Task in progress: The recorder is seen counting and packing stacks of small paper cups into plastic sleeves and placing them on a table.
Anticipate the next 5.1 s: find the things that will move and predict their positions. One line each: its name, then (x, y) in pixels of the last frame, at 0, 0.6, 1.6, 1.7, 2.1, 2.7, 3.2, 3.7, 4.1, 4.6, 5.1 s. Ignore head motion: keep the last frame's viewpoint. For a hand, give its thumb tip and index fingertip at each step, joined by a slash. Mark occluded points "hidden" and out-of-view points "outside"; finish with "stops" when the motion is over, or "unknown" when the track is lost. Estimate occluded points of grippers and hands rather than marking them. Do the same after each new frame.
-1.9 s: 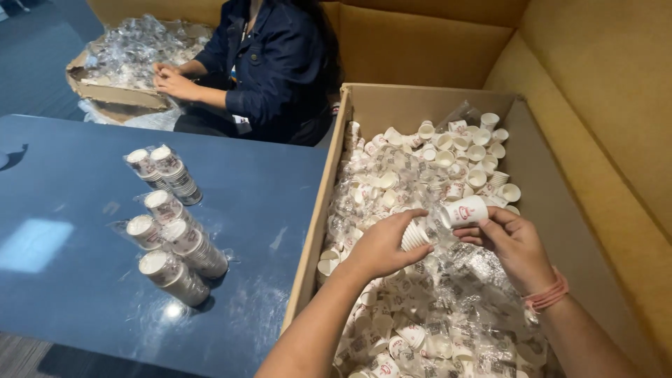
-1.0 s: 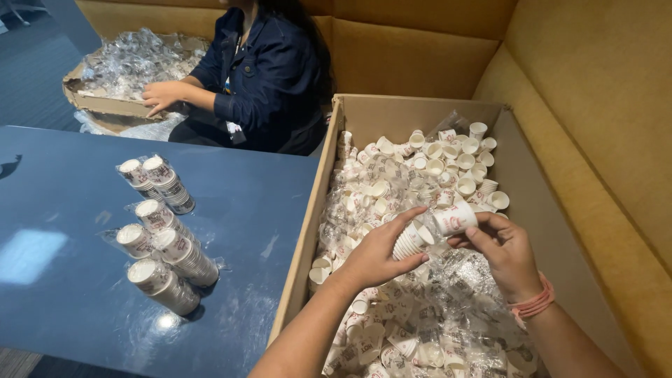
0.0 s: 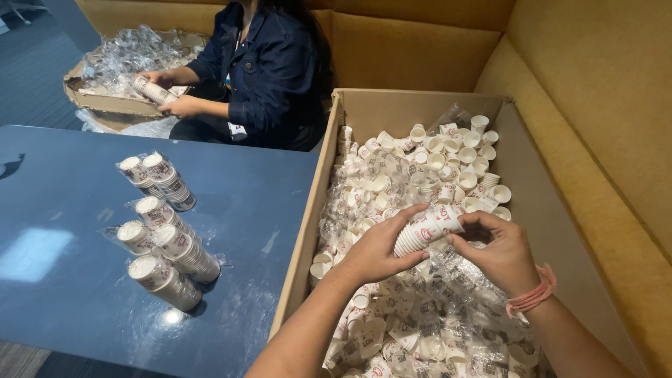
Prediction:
stack of white paper cups: (418, 235) (411, 238) (402, 228) (401, 232) (411, 233) (412, 234) (423, 237) (420, 252) (426, 238) (425, 239) (421, 243)
white paper cup with red print: hidden hidden (431, 245) (440, 227) (440, 221) (461, 214) (459, 217) (466, 220) (449, 221) (447, 224) (457, 219)
left hand: (425, 258)/(424, 204) (424, 257)/(416, 200) (417, 240)/(404, 199) (417, 241)/(406, 203) (419, 252)/(412, 206) (424, 260)/(420, 211) (428, 266)/(431, 208) (428, 269)/(422, 221) (427, 268)/(424, 204) (426, 265)/(427, 203) (426, 265)/(427, 216)
right hand: (451, 238)/(453, 226) (443, 238)/(435, 228) (432, 254)/(426, 243) (451, 234)/(447, 219) (459, 229)/(455, 217) (458, 233)/(465, 214) (457, 238)/(458, 222) (476, 235)/(469, 225) (468, 234)/(457, 226) (465, 241)/(453, 228) (470, 235)/(462, 226)

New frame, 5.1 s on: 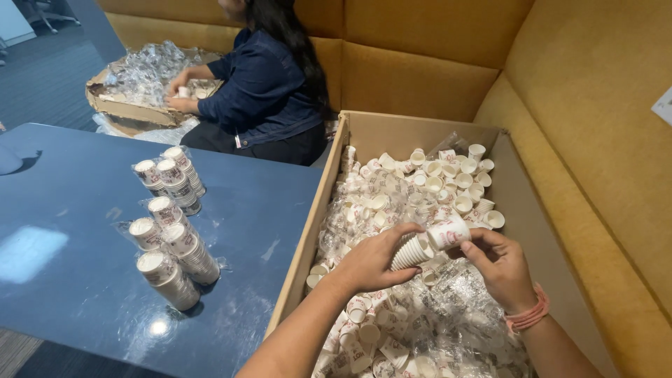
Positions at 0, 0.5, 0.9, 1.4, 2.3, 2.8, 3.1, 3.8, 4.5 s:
stack of white paper cups: (413, 252) (418, 254) (417, 253) (415, 249) (396, 234) (401, 248) (397, 246) (397, 252) (416, 270)
short stack of paper cups: hidden hidden hidden hidden hidden hidden hidden (436, 279) (459, 261)
left hand: (416, 273)/(420, 226) (414, 275)/(426, 221) (414, 276)/(427, 231) (416, 271)/(416, 208) (405, 250)/(396, 206) (405, 264)/(403, 215) (405, 269)/(410, 226) (399, 269)/(404, 224) (424, 293)/(433, 246)
right hand: (459, 249)/(452, 240) (451, 255)/(443, 244) (444, 259)/(444, 249) (448, 248)/(443, 239) (389, 346)/(392, 334) (457, 240)/(450, 235) (437, 263)/(434, 248) (436, 281)/(431, 264) (472, 257)/(462, 248)

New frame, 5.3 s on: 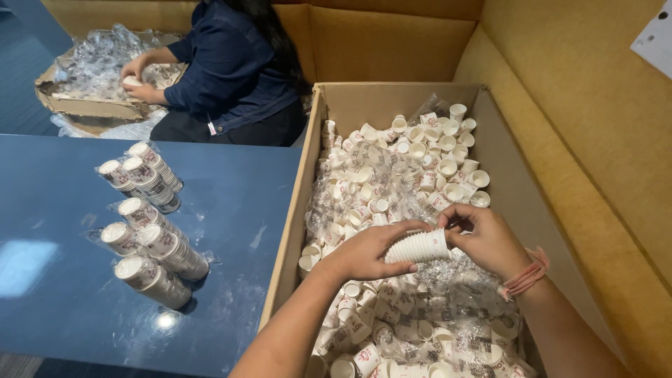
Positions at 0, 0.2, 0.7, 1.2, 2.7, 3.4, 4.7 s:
stack of white paper cups: (417, 249) (419, 249) (422, 252) (421, 253) (368, 215) (364, 214) (353, 204)
left hand: (415, 273)/(429, 227) (416, 271)/(433, 227) (422, 278)/(439, 234) (418, 279)/(428, 230) (381, 225)/(358, 189) (378, 224)/(357, 180) (364, 215)/(341, 170)
right hand: (444, 236)/(442, 230) (446, 235)/(443, 228) (446, 238)/(448, 233) (448, 237)/(438, 232) (402, 178)/(404, 165) (383, 204)/(367, 203) (370, 195)/(363, 189)

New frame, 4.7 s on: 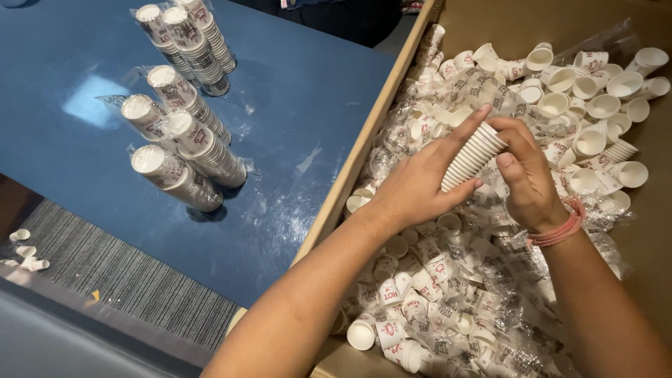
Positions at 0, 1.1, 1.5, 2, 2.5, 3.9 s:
stack of white paper cups: (471, 158) (460, 149) (457, 166) (455, 184) (484, 208) (436, 272)
left hand: (482, 178)/(479, 104) (465, 173)/(466, 96) (462, 200)/(480, 118) (456, 210)/(476, 135) (466, 238)/(517, 172) (370, 295)/(374, 272)
right hand: (505, 153)/(492, 140) (530, 125)/(543, 113) (510, 151)/(505, 122) (368, 224)/(364, 208) (590, 218)/(605, 191) (462, 283)/(453, 241)

